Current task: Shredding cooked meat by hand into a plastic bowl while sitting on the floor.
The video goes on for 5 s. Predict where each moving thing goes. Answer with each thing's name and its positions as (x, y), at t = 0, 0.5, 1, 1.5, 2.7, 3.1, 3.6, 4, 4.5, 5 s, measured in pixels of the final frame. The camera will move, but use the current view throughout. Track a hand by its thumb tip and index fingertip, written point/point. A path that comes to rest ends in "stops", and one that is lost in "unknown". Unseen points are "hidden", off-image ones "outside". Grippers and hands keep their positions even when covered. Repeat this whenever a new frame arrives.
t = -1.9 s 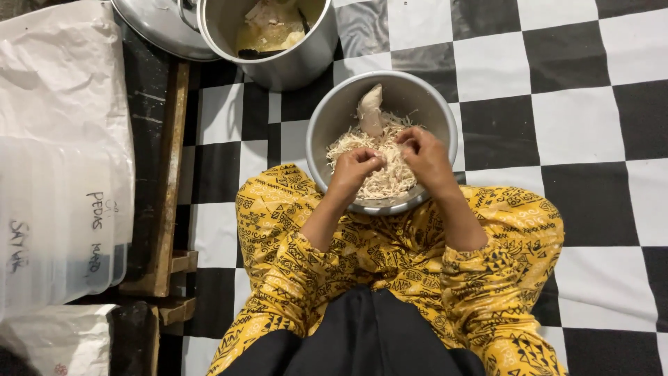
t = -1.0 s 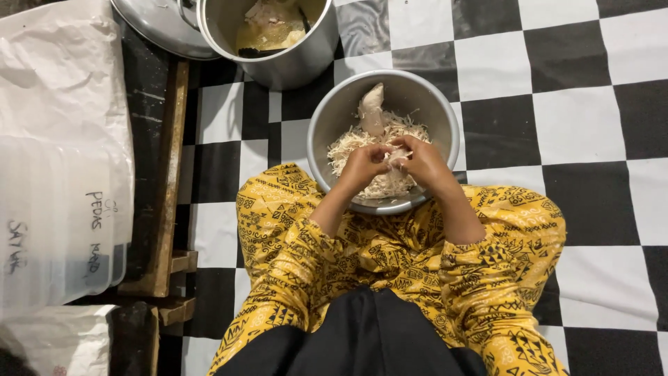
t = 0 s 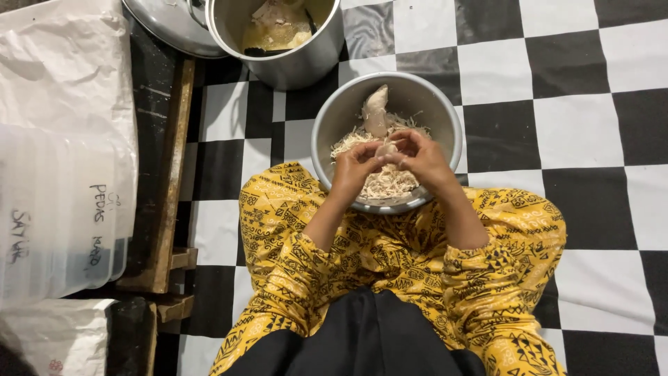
small piece of cooked chicken: (387, 151) (369, 158) (374, 158) (372, 155) (378, 158) (378, 158) (378, 156) (374, 152) (380, 148) (375, 152)
left hand: (384, 158)/(380, 145) (370, 153)/(365, 137) (376, 158)/(368, 134) (377, 159)/(363, 136) (383, 161)/(360, 130) (382, 158)/(357, 128) (383, 156)/(362, 132) (375, 156)/(374, 142) (380, 152)/(377, 141) (381, 159)/(366, 132)
right hand: (385, 161)/(391, 138) (401, 160)/(405, 153) (398, 153)/(402, 136) (404, 146)/(402, 136) (389, 165)/(387, 153) (384, 164)/(389, 153) (381, 162)/(385, 146) (384, 156)/(387, 146) (385, 160)/(389, 142) (393, 161)/(388, 154)

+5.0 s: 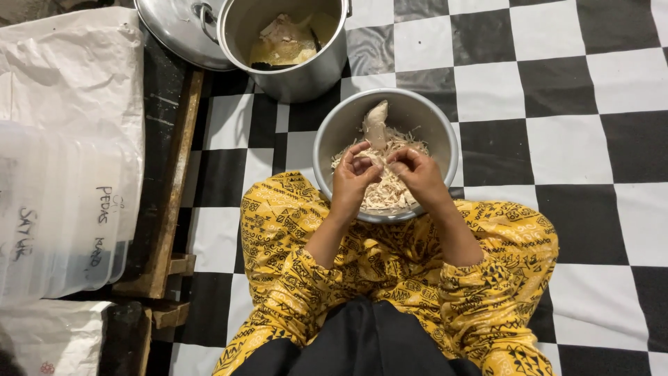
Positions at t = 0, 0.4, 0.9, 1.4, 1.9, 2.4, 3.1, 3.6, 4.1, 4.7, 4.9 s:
right hand: (394, 171)/(390, 164) (394, 168)/(401, 146) (400, 163)/(404, 144) (385, 175)/(389, 159) (386, 175)/(392, 155) (385, 175)/(388, 161) (392, 171)/(391, 161) (397, 170)/(394, 157) (403, 167)/(397, 156) (401, 166)/(396, 159) (389, 178)/(389, 164)

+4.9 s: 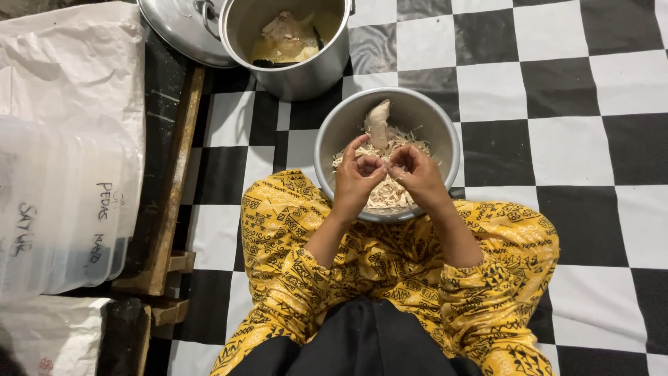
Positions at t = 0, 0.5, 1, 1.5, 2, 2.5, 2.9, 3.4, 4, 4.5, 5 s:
small piece of cooked chicken: (411, 196) (411, 196) (411, 196) (411, 196) (411, 196) (411, 196) (411, 196) (402, 188) (396, 169) (393, 165) (390, 162)
left hand: (387, 171)/(366, 134) (387, 172)/(366, 136) (385, 172)/(361, 135) (386, 172)/(365, 136) (388, 173)/(365, 135) (385, 172)/(364, 136) (383, 158)/(371, 141) (396, 197)/(401, 184) (392, 170)/(391, 167) (393, 169)/(389, 164) (392, 172)/(388, 170)
right hand: (390, 175)/(390, 162) (391, 174)/(390, 161) (390, 176)/(390, 167) (393, 172)/(391, 159) (394, 174)/(393, 162) (402, 168)/(396, 157) (418, 155)/(415, 148) (423, 153)/(420, 147) (397, 166)/(402, 145) (394, 173)/(396, 159) (397, 174)/(394, 155)

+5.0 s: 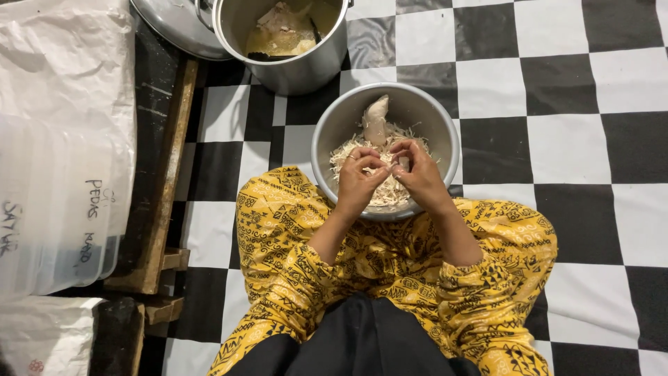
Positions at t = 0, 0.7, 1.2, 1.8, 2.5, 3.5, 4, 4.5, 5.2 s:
small piece of cooked chicken: (388, 160) (394, 156) (376, 149) (387, 161) (374, 155) (391, 159) (391, 161) (388, 166) (380, 164)
left hand: (390, 169)/(386, 168) (392, 162)/(389, 157) (370, 153)/(369, 147) (384, 166)/(381, 160) (381, 161)/(372, 140) (391, 165)/(388, 151) (388, 170)/(388, 157) (388, 173)/(385, 169) (381, 167)/(378, 164)
right hand: (395, 171)/(391, 153) (406, 151)/(399, 145) (398, 159)/(410, 136) (390, 168)/(395, 148) (407, 161)/(400, 147) (391, 170)/(396, 150) (394, 166)/(399, 153) (395, 171)/(395, 154) (413, 164)/(403, 149)

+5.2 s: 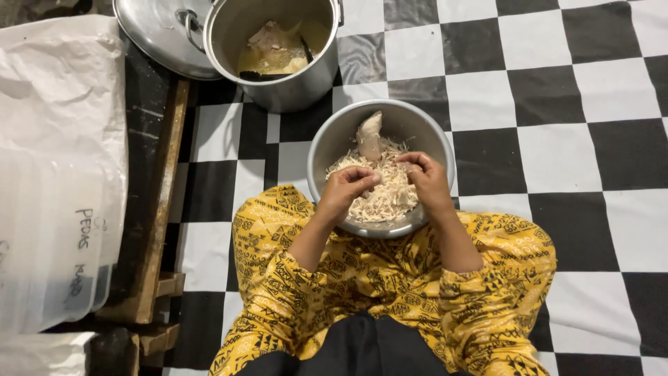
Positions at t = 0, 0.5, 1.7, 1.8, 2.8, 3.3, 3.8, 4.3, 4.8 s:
left hand: (379, 180)/(375, 177) (382, 181)/(379, 177) (376, 173)/(376, 169) (378, 173)/(377, 169) (372, 173)/(377, 169) (373, 173)/(363, 141) (372, 172)/(355, 138) (375, 173)/(356, 139) (374, 172)/(360, 143)
right hand: (410, 176)/(399, 162) (386, 179)/(385, 168) (402, 169)/(395, 165) (394, 174)/(389, 168) (383, 173)/(381, 168) (379, 178)/(385, 166) (402, 172)/(396, 166) (401, 169)/(395, 160) (394, 170)/(392, 158)

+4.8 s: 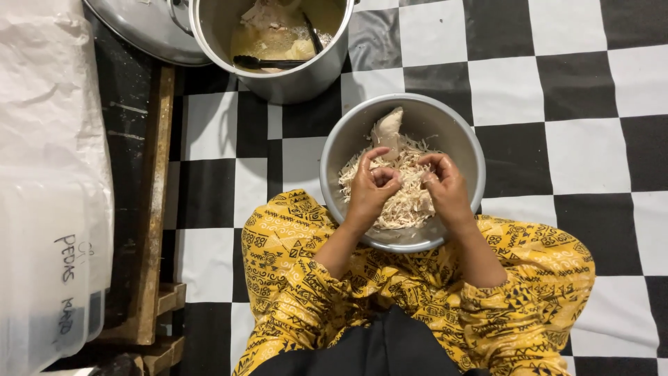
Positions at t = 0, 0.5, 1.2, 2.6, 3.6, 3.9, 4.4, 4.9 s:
left hand: (401, 181)/(384, 146) (404, 175)/(401, 169) (398, 180)/(396, 172) (406, 188)/(400, 169) (405, 187)/(394, 159) (404, 186)/(389, 153) stops
right hand: (422, 177)/(420, 163) (434, 162)/(438, 153) (415, 180)/(420, 171) (408, 189)/(412, 166) (418, 179)/(417, 166) (408, 189)/(408, 177) stops

